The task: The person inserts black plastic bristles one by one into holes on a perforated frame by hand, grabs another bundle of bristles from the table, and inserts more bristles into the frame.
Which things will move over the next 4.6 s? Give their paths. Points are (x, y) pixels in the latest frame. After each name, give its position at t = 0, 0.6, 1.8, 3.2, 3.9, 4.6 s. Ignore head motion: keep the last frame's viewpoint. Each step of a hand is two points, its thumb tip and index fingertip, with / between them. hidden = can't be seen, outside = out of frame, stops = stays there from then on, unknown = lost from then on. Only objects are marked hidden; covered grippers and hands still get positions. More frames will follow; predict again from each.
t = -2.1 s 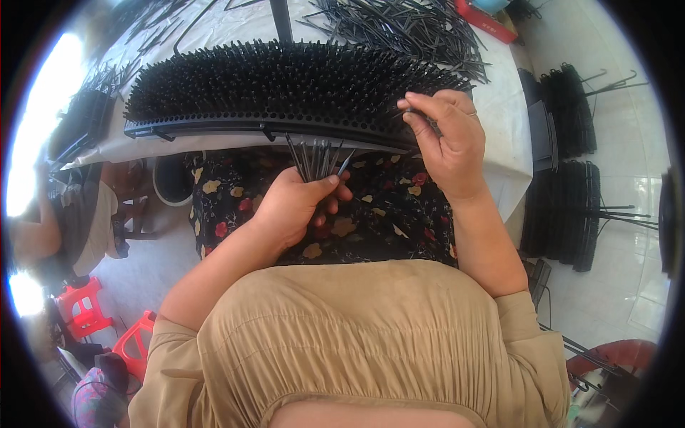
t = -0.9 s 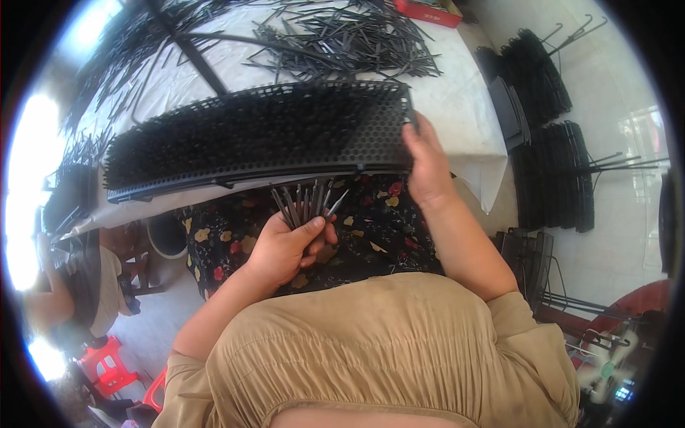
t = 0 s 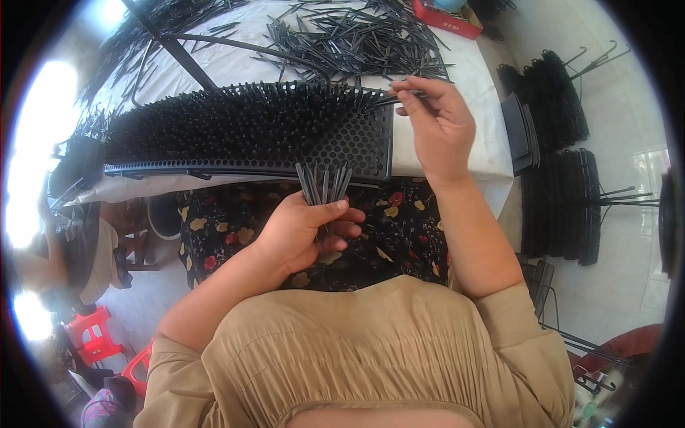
small bundle of black bristles: (323, 190) (328, 189) (328, 188) (318, 175) (308, 172) (311, 175)
left hand: (343, 201)/(347, 204) (345, 196)/(355, 200) (343, 199)/(351, 203) (341, 187)/(350, 183) (326, 177)/(338, 184) (327, 182)/(336, 185)
right hand: (405, 95)/(407, 82) (390, 105)/(386, 94) (369, 87)/(359, 68) (348, 171)/(345, 138) (390, 78)/(391, 60) (377, 105)/(378, 91)

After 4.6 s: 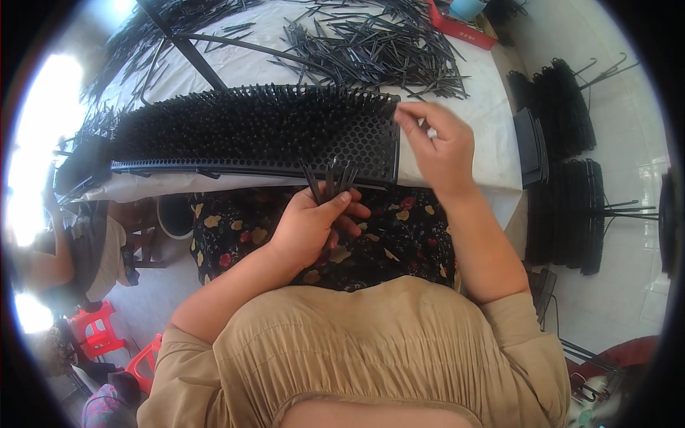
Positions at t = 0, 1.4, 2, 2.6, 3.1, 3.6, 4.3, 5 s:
right hand: (398, 121)/(400, 107) (423, 104)/(422, 95) (381, 103)/(376, 92) (380, 92)/(375, 78) (402, 92)/(404, 85) (399, 98)/(397, 89) (379, 95)/(375, 84) (402, 111)/(414, 95)

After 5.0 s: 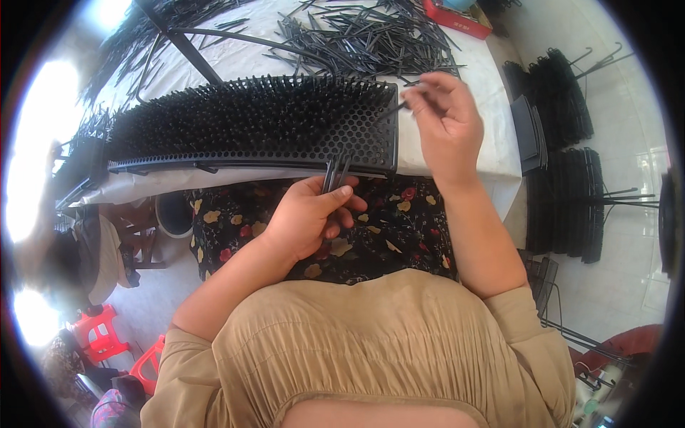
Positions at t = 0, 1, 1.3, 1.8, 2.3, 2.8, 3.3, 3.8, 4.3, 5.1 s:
left hand: (344, 186)/(353, 187) (337, 181)/(346, 185) (332, 183)/(344, 183) (331, 182)/(346, 185) (331, 181)/(346, 183) (342, 187)/(354, 185) (351, 199)/(348, 185) (318, 199)/(316, 188) (231, 220)/(218, 204) (232, 220)/(218, 208)
right hand: (402, 98)/(413, 83) (391, 86)/(394, 75) (390, 85)/(394, 73) (360, 95)/(358, 84) (375, 92)/(375, 80) (350, 146)/(348, 130) (388, 107)/(388, 98) (393, 82)/(396, 74) (366, 71)/(395, 28) (376, 55)/(370, 32)

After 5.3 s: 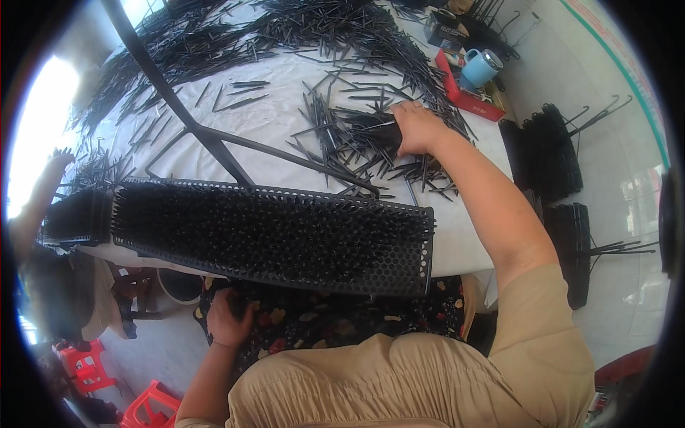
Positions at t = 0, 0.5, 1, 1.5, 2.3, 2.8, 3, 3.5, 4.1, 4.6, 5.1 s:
thick bundle of black bristles: (383, 129) (373, 133) (412, 94) (432, 83) (486, 173) (470, 190) (469, 188) (385, 317) (376, 328) (342, 329) (342, 315)
left hand: (249, 305)/(234, 294) (249, 304)/(234, 292) (243, 303)/(231, 290) (240, 306)/(230, 294) (237, 301)/(221, 284) (239, 301)/(225, 284) (240, 299)/(225, 282) (374, 351)/(365, 304) (384, 362)/(385, 345) (370, 349)/(368, 334) (363, 328)/(354, 305)
right hand: (402, 150)/(395, 116) (391, 141)/(385, 128) (400, 118)/(403, 86) (418, 66)/(416, 66) (466, 168)/(487, 157) (453, 184)/(479, 169) (457, 180)/(474, 172) (365, 337)/(364, 328) (371, 300)/(361, 314) (428, 280)/(402, 292) (368, 328)/(342, 304)

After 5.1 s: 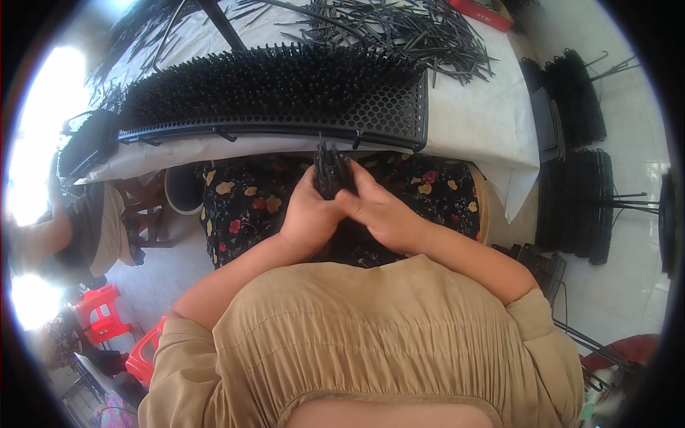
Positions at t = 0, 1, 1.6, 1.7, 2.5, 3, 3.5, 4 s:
thick bundle of black bristles: (331, 174) (327, 164) (333, 164) (331, 155) (337, 149) (340, 154) (336, 149) (334, 146)
left hand: (356, 196)/(347, 169) (354, 194)/(355, 177) (359, 195)/(358, 174) (357, 184)/(355, 168) (365, 177)/(362, 162) (361, 169)/(363, 161) stops
right hand: (355, 177)/(333, 165) (389, 133)/(397, 106) (386, 156)/(383, 122) (420, 107)/(435, 80) (392, 122)/(396, 93) (395, 67)/(407, 58) (373, 137)/(374, 100) (388, 122)/(393, 104)

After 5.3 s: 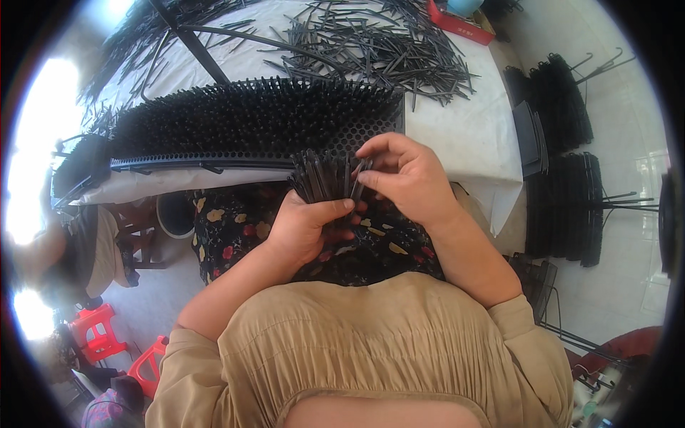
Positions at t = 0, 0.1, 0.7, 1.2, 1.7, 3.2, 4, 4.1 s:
left hand: (350, 200)/(353, 186) (349, 199)/(352, 187) (345, 200)/(348, 197) (344, 201)/(347, 197) (348, 204)/(349, 191) (345, 206)/(346, 205) (344, 203)/(347, 193) (344, 202)/(348, 193)
right hand: (361, 178)/(358, 152) (376, 155)/(378, 139) (416, 101)/(419, 94) (399, 104)/(398, 96) (359, 176)/(355, 153) (375, 107)/(375, 98) (413, 103)/(419, 90) (413, 102)/(420, 90)

